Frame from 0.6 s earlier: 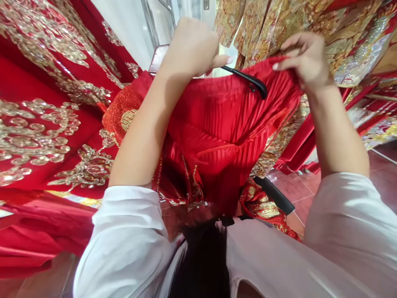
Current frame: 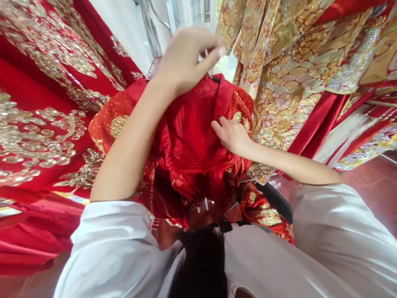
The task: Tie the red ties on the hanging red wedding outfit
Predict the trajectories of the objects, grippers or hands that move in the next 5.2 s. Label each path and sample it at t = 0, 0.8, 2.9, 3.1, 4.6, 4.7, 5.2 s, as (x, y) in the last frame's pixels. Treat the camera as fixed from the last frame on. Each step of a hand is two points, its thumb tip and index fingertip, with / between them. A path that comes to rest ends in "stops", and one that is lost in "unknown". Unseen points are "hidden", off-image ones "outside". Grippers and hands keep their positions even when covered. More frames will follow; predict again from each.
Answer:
right hand: (218, 132)/(214, 130) (202, 61)/(209, 75) (219, 72)/(227, 84) (238, 82)/(234, 86) (218, 80)/(236, 86) (218, 74)/(233, 85) (229, 86)/(221, 79)

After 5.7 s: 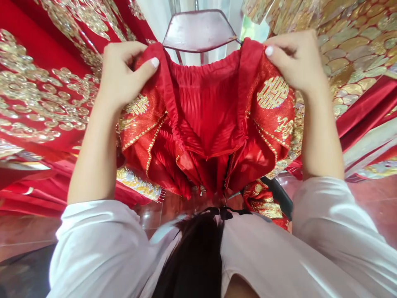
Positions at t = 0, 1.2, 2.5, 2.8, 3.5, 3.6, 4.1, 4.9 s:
red pleated wedding outfit with gold embroidery and ties: (206, 132) (206, 126) (208, 127) (207, 123) (208, 121) (208, 120) (208, 121) (206, 124)
left hand: (156, 57)/(154, 61) (212, 157)/(205, 155) (208, 183)/(210, 181) (207, 178)/(207, 177) (206, 162)/(207, 165) (208, 162)/(208, 165) (210, 170)/(211, 174) (201, 163)/(208, 169)
right hand: (268, 53)/(265, 55) (220, 152)/(225, 160) (211, 181)/(212, 185) (210, 166)/(211, 172) unknown

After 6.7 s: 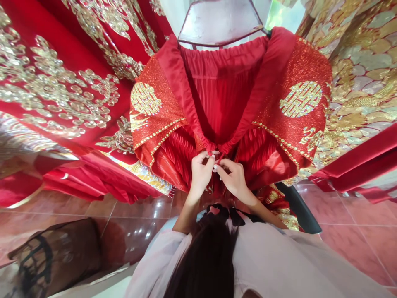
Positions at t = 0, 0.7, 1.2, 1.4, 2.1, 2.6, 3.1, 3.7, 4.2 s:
red pleated wedding outfit with gold embroidery and ties: (222, 124) (221, 124) (221, 123) (221, 126) (219, 129) (219, 130) (218, 128) (218, 131) (227, 138)
left hand: (217, 155)/(216, 159) (174, 160)/(190, 170) (183, 181)/(194, 175) (203, 190)/(211, 168) (218, 154)/(203, 142) (187, 129)/(186, 130) (220, 129)/(213, 126) (219, 126)/(215, 123) (202, 60)/(185, 64)
right hand: (215, 166)/(215, 171) (217, 166)/(216, 171) (222, 162)/(222, 169) (227, 161)/(225, 167) (230, 156)/(227, 151) (245, 138)/(238, 135) (232, 123)/(232, 123) (235, 114)/(234, 117) (296, 59)/(327, 50)

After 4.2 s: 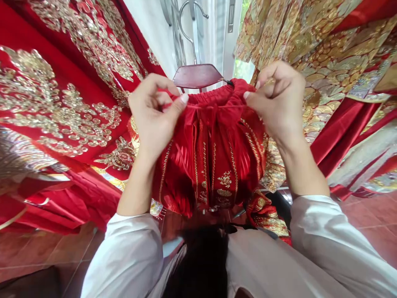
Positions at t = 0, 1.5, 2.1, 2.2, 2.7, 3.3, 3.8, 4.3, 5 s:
red pleated wedding outfit with gold embroidery and ties: (208, 147) (203, 147) stops
left hand: (187, 99)/(176, 102) (185, 110)/(187, 122) (198, 117)/(196, 118) (202, 119)/(198, 122) (193, 113)/(199, 118) (184, 105)/(192, 119) (206, 115)/(199, 122) (196, 113)/(190, 105) (196, 117)/(196, 109)
right hand: (243, 98)/(255, 95) (212, 127)/(206, 129) (198, 114)/(196, 119) (197, 112)/(194, 116) (202, 128)/(202, 127) (216, 101)/(205, 102) (195, 112)/(201, 121) (192, 119)/(194, 125) (200, 119)/(194, 117)

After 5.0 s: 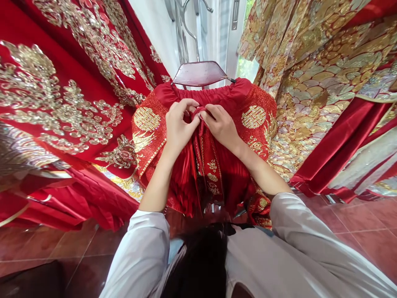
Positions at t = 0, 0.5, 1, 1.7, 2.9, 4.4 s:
left hand: (199, 116)/(199, 107) (204, 118)/(206, 105) (204, 112)/(200, 119) (188, 113)/(185, 118) (193, 109)/(193, 115) (162, 86)/(153, 102)
right hand: (202, 118)/(196, 115) (204, 113)/(198, 110) (203, 117)/(197, 113) (218, 113)/(218, 116) (208, 121)/(214, 113) (264, 88)/(256, 96)

